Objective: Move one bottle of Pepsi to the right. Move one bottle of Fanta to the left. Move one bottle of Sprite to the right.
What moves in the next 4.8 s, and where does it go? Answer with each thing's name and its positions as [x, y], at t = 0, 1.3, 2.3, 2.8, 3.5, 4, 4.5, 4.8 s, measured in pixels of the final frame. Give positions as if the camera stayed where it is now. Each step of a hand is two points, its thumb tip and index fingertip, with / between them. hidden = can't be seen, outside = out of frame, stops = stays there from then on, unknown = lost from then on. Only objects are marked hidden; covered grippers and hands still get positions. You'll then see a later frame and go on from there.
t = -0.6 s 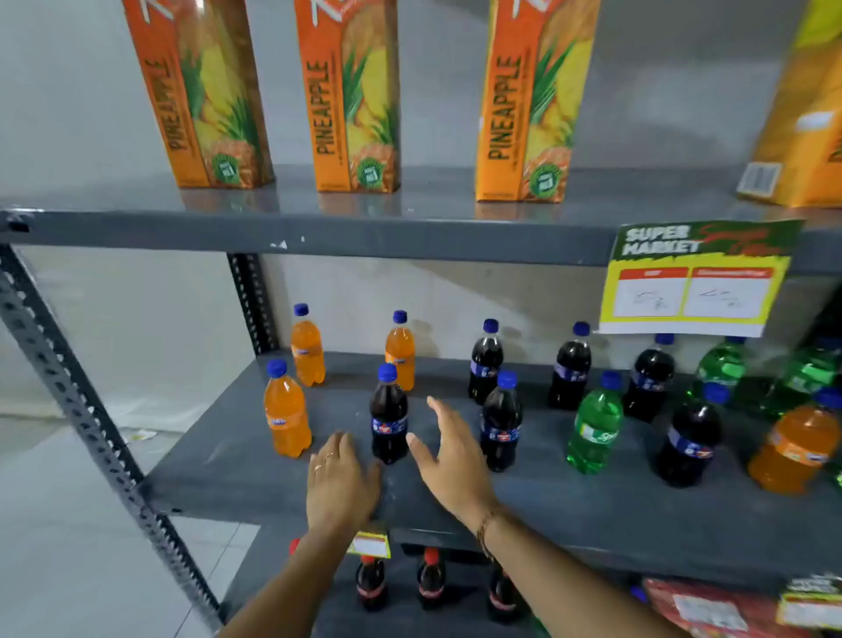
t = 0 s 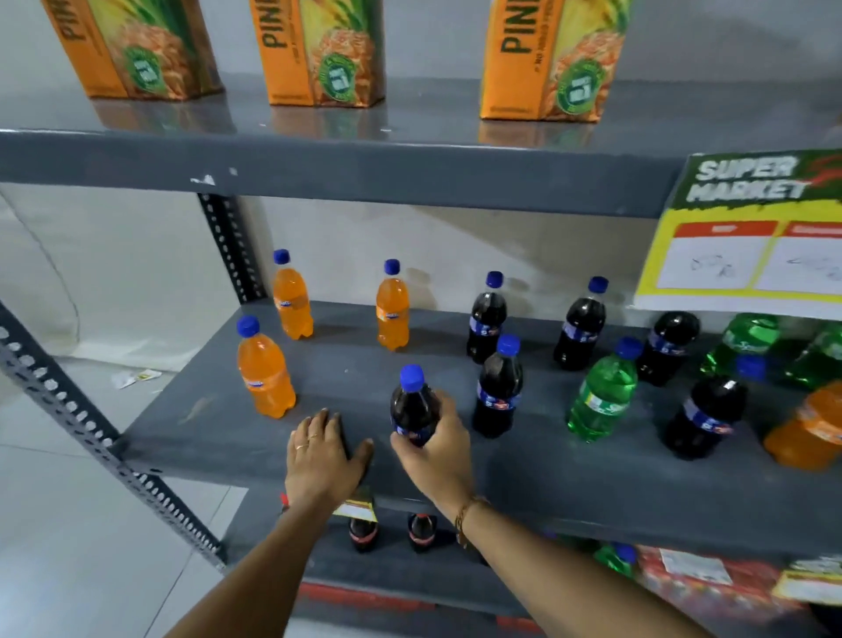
Pepsi bottle with blue cap: [414, 409] [561, 415] stops
orange Fanta bottle: [812, 429] [822, 410] [401, 392] [392, 378] stops
green Sprite bottle: [603, 392] [603, 392] [603, 392] [603, 392] [608, 395] [762, 470] outside outside
left hand: [367, 434]/[330, 407] [444, 440]/[408, 427] [381, 443]/[360, 417] [370, 439]/[366, 446] [500, 454]/[448, 414] [519, 455]/[455, 418] stops
right hand: [393, 433]/[410, 397] [763, 434]/[826, 430] [365, 425]/[410, 392] [385, 397]/[423, 377] [572, 417]/[602, 398] [699, 481]/[762, 473] [778, 437]/[831, 432] [780, 446]/outside

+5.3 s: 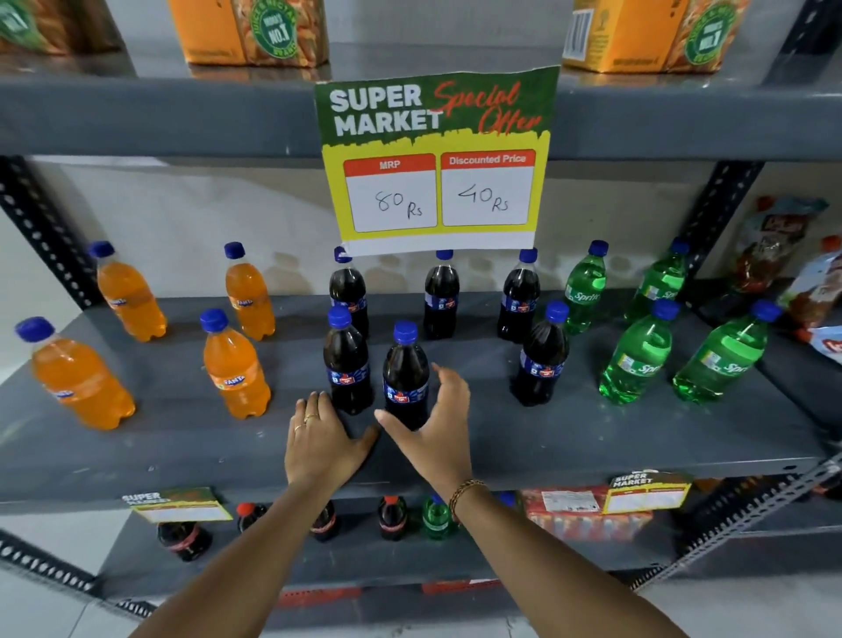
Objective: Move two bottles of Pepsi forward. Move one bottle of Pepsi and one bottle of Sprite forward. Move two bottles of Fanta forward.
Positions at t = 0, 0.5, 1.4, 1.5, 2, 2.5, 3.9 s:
Pepsi bottle with blue cap: [407, 379] [452, 358] [446, 362] stops
green Sprite bottle: [637, 355] [637, 355] [637, 355] [637, 355] [644, 351] [644, 355] [532, 385]
Pepsi bottle with blue cap: [541, 357] [541, 357] [541, 357] [541, 357] [544, 354] [546, 353] [497, 363]
left hand: [378, 418]/[326, 392] [366, 392]/[341, 372] [362, 387]/[323, 382] [401, 399]/[373, 408] [549, 390]/[509, 355] [551, 390]/[516, 358] [121, 408]/[82, 401]
right hand: [378, 410]/[424, 366] [432, 392]/[470, 357] [450, 390]/[481, 365] [499, 396]/[515, 390] [601, 375]/[659, 366] [609, 381]/[646, 367] [223, 407]/[241, 378]

